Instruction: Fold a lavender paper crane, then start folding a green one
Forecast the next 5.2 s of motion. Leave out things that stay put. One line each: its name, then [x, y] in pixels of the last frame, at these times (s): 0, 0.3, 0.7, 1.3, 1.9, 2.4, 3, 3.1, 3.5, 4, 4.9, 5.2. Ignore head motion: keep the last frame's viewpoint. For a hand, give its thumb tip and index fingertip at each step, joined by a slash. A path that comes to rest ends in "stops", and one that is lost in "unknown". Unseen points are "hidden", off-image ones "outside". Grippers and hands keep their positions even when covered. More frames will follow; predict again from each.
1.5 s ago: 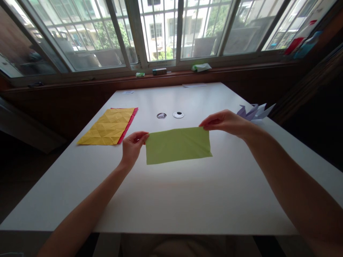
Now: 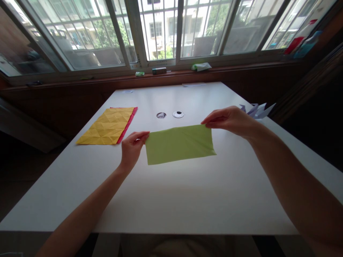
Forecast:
light green paper sheet: [180, 144] [180, 145] [180, 145] [186, 148] [187, 149] [187, 149] [186, 147] stops
left hand: [148, 136]/[149, 132] [148, 136]/[149, 132] [148, 136]/[149, 132] [150, 144]/[137, 130] [149, 145]/[136, 134] [149, 145]/[139, 135] [149, 142]/[150, 137] [150, 140]/[150, 134] stops
right hand: [205, 127]/[203, 124] [205, 126]/[202, 124] [205, 126]/[203, 124] [217, 123]/[215, 120] [225, 121]/[221, 120] [225, 121]/[222, 120] [218, 123]/[217, 121] [214, 124]/[213, 121] [213, 125]/[211, 122] stops

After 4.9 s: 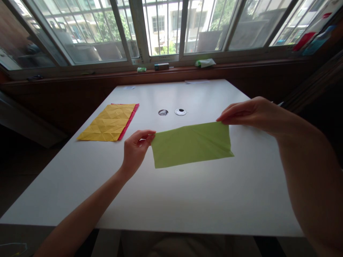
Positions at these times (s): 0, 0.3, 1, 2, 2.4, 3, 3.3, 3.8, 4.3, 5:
light green paper sheet: [192, 145] [192, 145] [190, 146] [179, 151] [178, 154] [178, 155] [180, 155] [179, 159] stops
left hand: [155, 137]/[155, 132] [155, 137]/[155, 134] [154, 136]/[156, 133] [157, 145]/[161, 145] [168, 150]/[163, 148] [171, 154]/[178, 148] [178, 159]/[179, 148] [172, 165]/[170, 151] [167, 169]/[163, 152] [173, 180]/[179, 176]
right hand: [223, 124]/[221, 121] [223, 124]/[220, 121] [221, 123]/[219, 121] [201, 139]/[197, 143] [186, 146]/[192, 145] [184, 152]/[178, 150] [182, 157]/[176, 152] [186, 163]/[186, 148] [192, 164]/[192, 148] [191, 162]/[192, 148]

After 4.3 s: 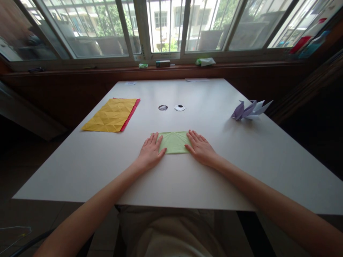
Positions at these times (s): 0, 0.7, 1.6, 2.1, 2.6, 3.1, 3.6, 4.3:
left hand: [165, 148]/[162, 136] [169, 155]/[174, 153] [169, 161]/[175, 152] [160, 160]/[164, 152] [145, 159]/[149, 153] [144, 160]/[146, 154] stops
right hand: [185, 145]/[187, 134] [185, 144]/[186, 133] [180, 160]/[173, 153] [183, 159]/[176, 153] [182, 159]/[176, 152] [185, 159]/[178, 152] [201, 159]/[194, 152] [205, 159]/[199, 154]

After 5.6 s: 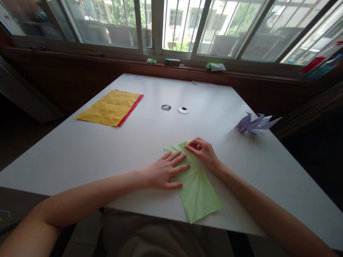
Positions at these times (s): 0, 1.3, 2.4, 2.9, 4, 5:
left hand: [183, 187]/[191, 168] [172, 153]/[168, 148] [173, 166]/[182, 156] [174, 168]/[182, 156] [172, 163]/[178, 154] [171, 179]/[171, 160]
right hand: [187, 146]/[190, 148] [186, 167]/[181, 167] [184, 171]/[179, 169] [183, 172]/[178, 169] [184, 176]/[178, 173] [182, 180]/[176, 176]

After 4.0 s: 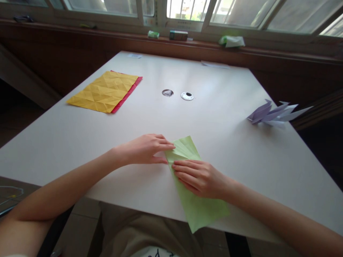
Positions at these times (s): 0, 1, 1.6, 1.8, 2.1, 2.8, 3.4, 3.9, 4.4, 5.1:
left hand: [168, 162]/[176, 150] [166, 181]/[167, 157] [163, 174]/[165, 157] [163, 173]/[165, 157] [163, 172]/[164, 156] [162, 169]/[162, 155] [162, 169]/[163, 156] [162, 169]/[164, 155] [162, 169]/[163, 156] [159, 167]/[163, 155]

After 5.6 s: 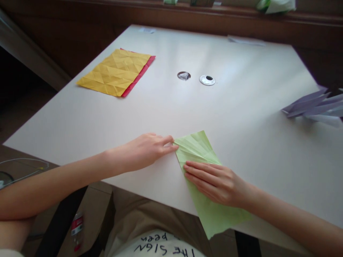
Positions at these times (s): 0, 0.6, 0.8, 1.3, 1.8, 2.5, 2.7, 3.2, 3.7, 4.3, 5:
light green paper sheet: [208, 184] [208, 185] [208, 185] [209, 186] [211, 187] [212, 189] [212, 189] [212, 188] [212, 189] [212, 189] [208, 164]
left hand: [162, 148]/[179, 149] [170, 160]/[178, 156] [176, 179]/[185, 167] [177, 165]/[182, 150] [176, 159]/[184, 148] [185, 172]/[191, 161] [185, 173]/[192, 161] [185, 175]/[192, 160] [185, 175]/[192, 162] [180, 175]/[191, 163] [182, 176]/[186, 164]
right hand: [198, 183]/[186, 177] [196, 184]/[185, 178] [197, 184]/[187, 177] [198, 184]/[187, 177] [199, 185]/[188, 178] [199, 149]/[205, 149] [193, 152]/[202, 149] [212, 164]/[221, 157] [224, 170]/[234, 165] [223, 170]/[233, 165] [211, 171]/[208, 162]

